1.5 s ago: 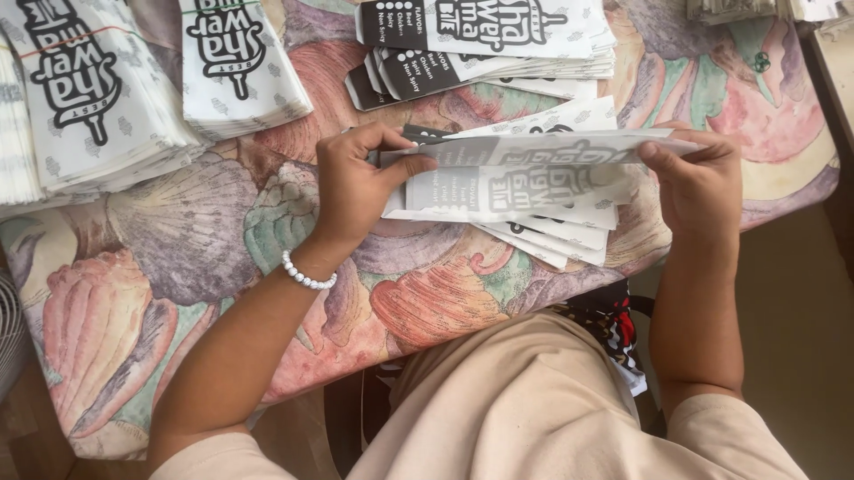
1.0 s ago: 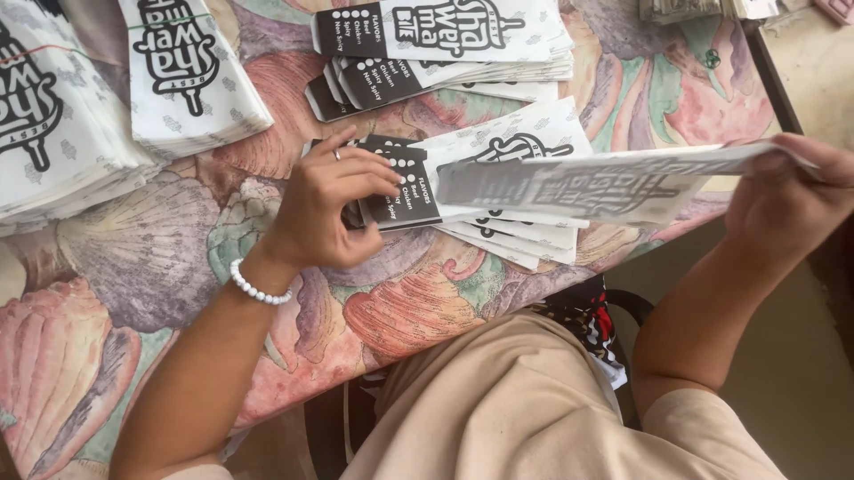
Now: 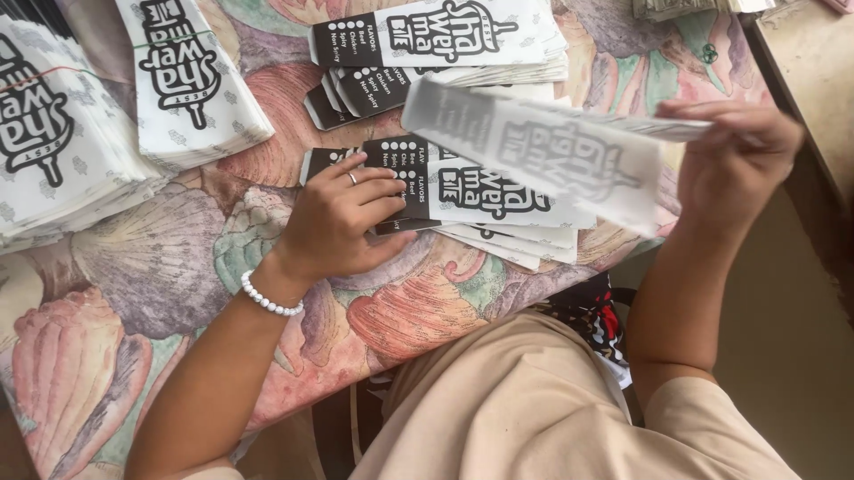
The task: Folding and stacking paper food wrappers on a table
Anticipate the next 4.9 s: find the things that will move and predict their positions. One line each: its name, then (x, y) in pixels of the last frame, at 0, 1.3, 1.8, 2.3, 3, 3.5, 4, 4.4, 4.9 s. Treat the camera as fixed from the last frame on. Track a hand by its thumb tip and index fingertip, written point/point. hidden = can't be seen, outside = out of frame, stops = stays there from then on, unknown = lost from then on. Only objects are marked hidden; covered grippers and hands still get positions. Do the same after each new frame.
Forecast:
stack of black-and-white paper wrappers: (454, 193) (473, 176) (483, 116) (465, 49) (473, 54) outside outside (446, 16) (441, 31)
thin bunch of printed paper wrappers: (560, 140) (441, 12) (441, 12) hidden hidden hidden hidden hidden hidden
left hand: (417, 230)/(405, 203) (429, 227)/(434, 142) (432, 180)/(439, 56) (417, 121)/outside (404, 84)/(408, 3) outside outside outside outside
right hand: (704, 127)/(717, 119) (455, 169)/(451, 150) (473, 119)/(470, 110) (446, 45)/(424, 7) (437, 52)/(440, 9) outside (459, 42)/outside (464, 31)/outside (477, 73)/outside

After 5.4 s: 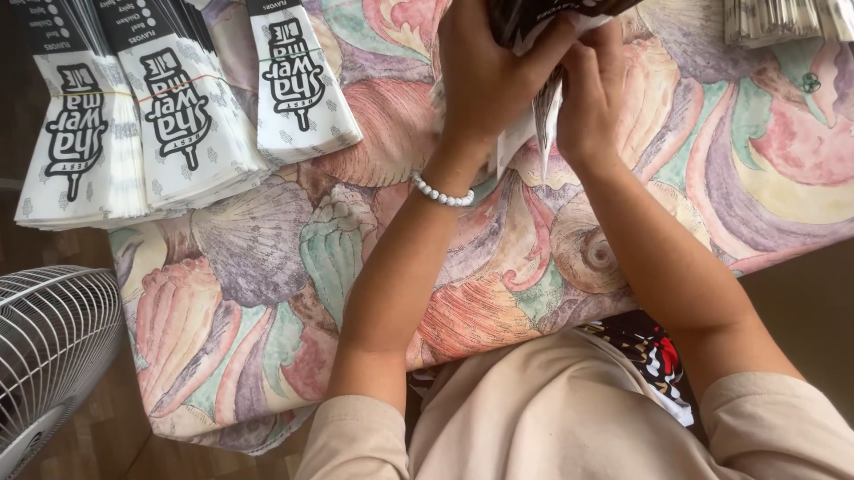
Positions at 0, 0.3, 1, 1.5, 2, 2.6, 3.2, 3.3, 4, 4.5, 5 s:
stack of black-and-white paper wrappers: (540, 67) (522, 77) (532, 50) (524, 75) (552, 90) (564, 82) (543, 95) stops
left hand: (580, 12)/outside (567, 22)/(521, 2) (552, 6)/outside (547, 105)/(549, 32) (586, 126)/outside (587, 129)/outside (550, 116)/outside (549, 116)/(549, 4) (537, 116)/(531, 30) (536, 115)/(526, 32) (563, 143)/(562, 14)
right hand: (565, 44)/(558, 29) (544, 78)/(538, 1) (543, 33)/(535, 12) (568, 127)/(534, 43) (560, 41)/(542, 38) (519, 141)/(521, 60) (497, 152)/(514, 82) (494, 151)/(511, 83) (511, 144)/(523, 80) (516, 147)/(524, 79) (501, 145)/(512, 100)

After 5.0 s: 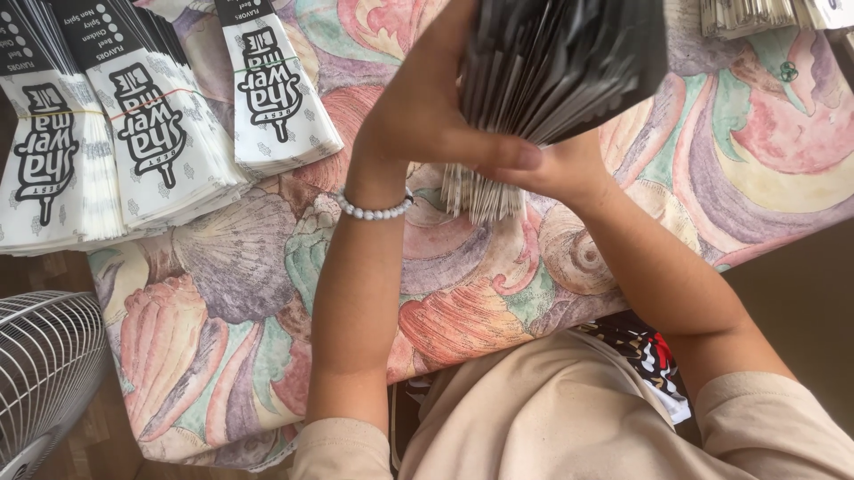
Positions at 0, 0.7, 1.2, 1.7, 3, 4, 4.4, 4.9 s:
stack of black-and-white paper wrappers: (527, 100) (527, 100) (496, 90) (505, 75) (508, 83) (507, 97) (501, 103) (489, 103)
left hand: (543, 148)/(534, 16) (552, 140)/(550, 3) (480, 90)/outside (539, 81)/(472, 5) (538, 86)/outside (517, 78)/(467, 21) (511, 87)/(458, 32) (552, 226)/(500, 144)
right hand: (483, 149)/(491, 103) (484, 186)/(483, 103) (510, 91)/(503, 67) (535, 118)/(525, 28) (601, 28)/outside (552, 61)/(537, 60) (535, 65)/(517, 67) (485, 73)/(480, 87)

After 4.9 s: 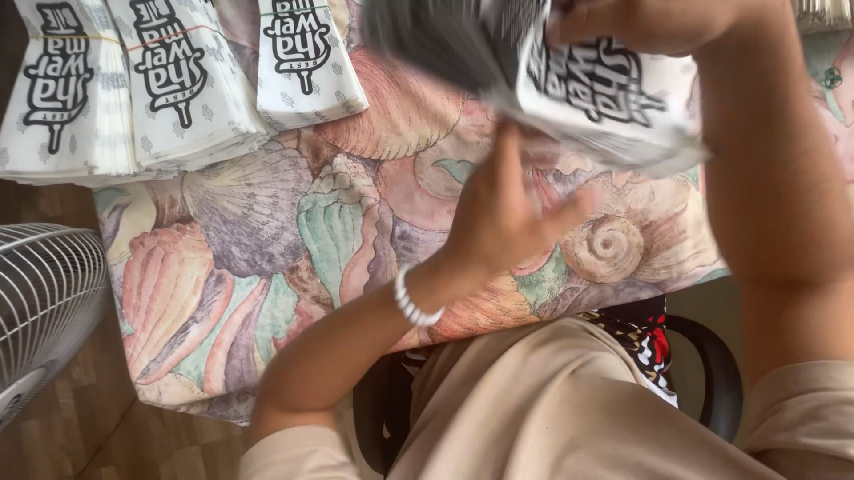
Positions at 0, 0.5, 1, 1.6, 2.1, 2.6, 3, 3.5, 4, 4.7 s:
stack of black-and-white paper wrappers: (534, 69) (530, 135) (532, 137) (546, 130) (539, 131) (533, 132) (530, 134) (527, 132) (532, 134) (536, 136)
left hand: (595, 199)/(548, 110) (524, 196)/(519, 68) (482, 188)/(504, 89) (466, 198)/(464, 77) (450, 171)/(473, 84) (461, 191)/(469, 80) (462, 192)/(456, 123) (466, 194)/(458, 110) (463, 188)/(452, 135) (493, 186)/(485, 115)
right hand: (536, 34)/(526, 51) (558, 180)/(517, 61) (573, 180)/(520, 63) (637, 179)/(689, 9) (625, 169)/(673, 20) (613, 184)/(557, 50) (606, 179)/(545, 63) (596, 176)/(560, 85) (541, 152)/(522, 85) (532, 169)/(491, 167)

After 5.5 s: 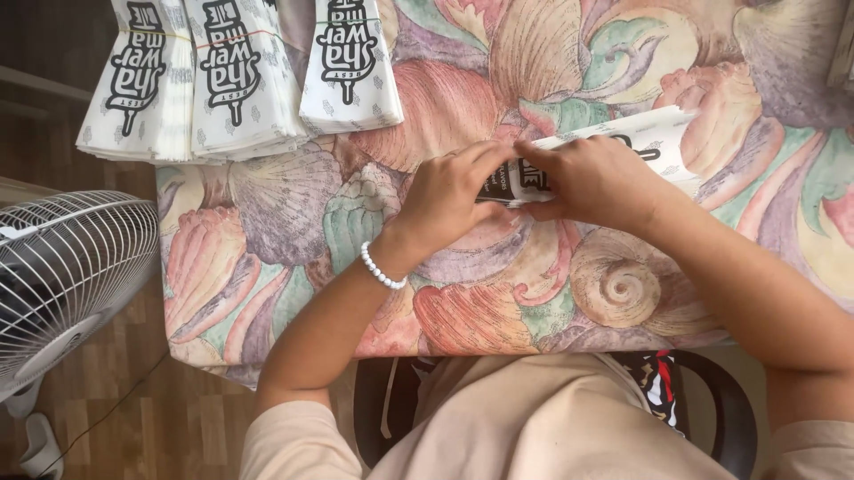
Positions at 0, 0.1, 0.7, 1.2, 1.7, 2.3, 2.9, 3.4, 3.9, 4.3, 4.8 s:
stack of black-and-white paper wrappers: (560, 167) (559, 169) (557, 170) (555, 181) (567, 96) (543, 104) (561, 117) (532, 107) (529, 121) (545, 125) (573, 103)
left hand: (515, 223)/(511, 152) (512, 223)/(508, 142) (493, 219)/(495, 144) (505, 223)/(493, 157) (598, 129)/(499, 18) (560, 94)/(506, 46) (602, 138)/(530, 117) (576, 111)/(527, 106) (568, 99)/(552, 99) (582, 107)/(547, 104) (559, 112)/(545, 81)
right hand: (528, 217)/(517, 148) (529, 218)/(518, 144) (525, 220)/(514, 150) (520, 193)/(506, 122) (600, 83)/(599, 55) (626, 132)/(628, 18) (586, 129)/(557, 124) (561, 128)/(540, 117) (553, 139)/(544, 139) (573, 142)/(572, 77) (526, 83)/(619, 60)

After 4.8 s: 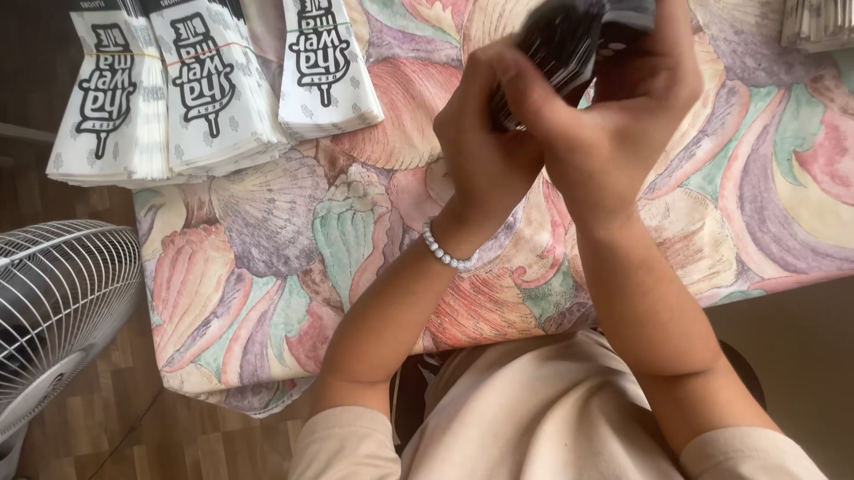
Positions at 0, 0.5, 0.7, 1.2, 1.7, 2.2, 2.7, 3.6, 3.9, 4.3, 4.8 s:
stack of black-and-white paper wrappers: (554, 67) (515, 90) (497, 93) (566, 140) (568, 141) (561, 138) (571, 137) (566, 137) (564, 135) (565, 136) (568, 142)
left hand: (540, 81)/(524, 51) (524, 53)/(507, 58) (483, 65)/(475, 54) (504, 196)/(520, 74) (500, 177)/(509, 116) (486, 181)/(488, 119) (485, 181)/(489, 119) (487, 183)/(490, 122) (484, 184)/(495, 116) (486, 186)/(488, 125) (486, 180)/(488, 127)
right hand: (507, 49)/(595, 14) (556, 99)/(533, 80) (556, 85)/(560, 104) (557, 114)/(557, 124) (579, 198)/(544, 74) (603, 198)/(564, 71) (643, 205)/(725, 38) (644, 203)/(640, 48) (641, 198)/(604, 71) (634, 185)/(625, 48) (567, 171)/(552, 116)

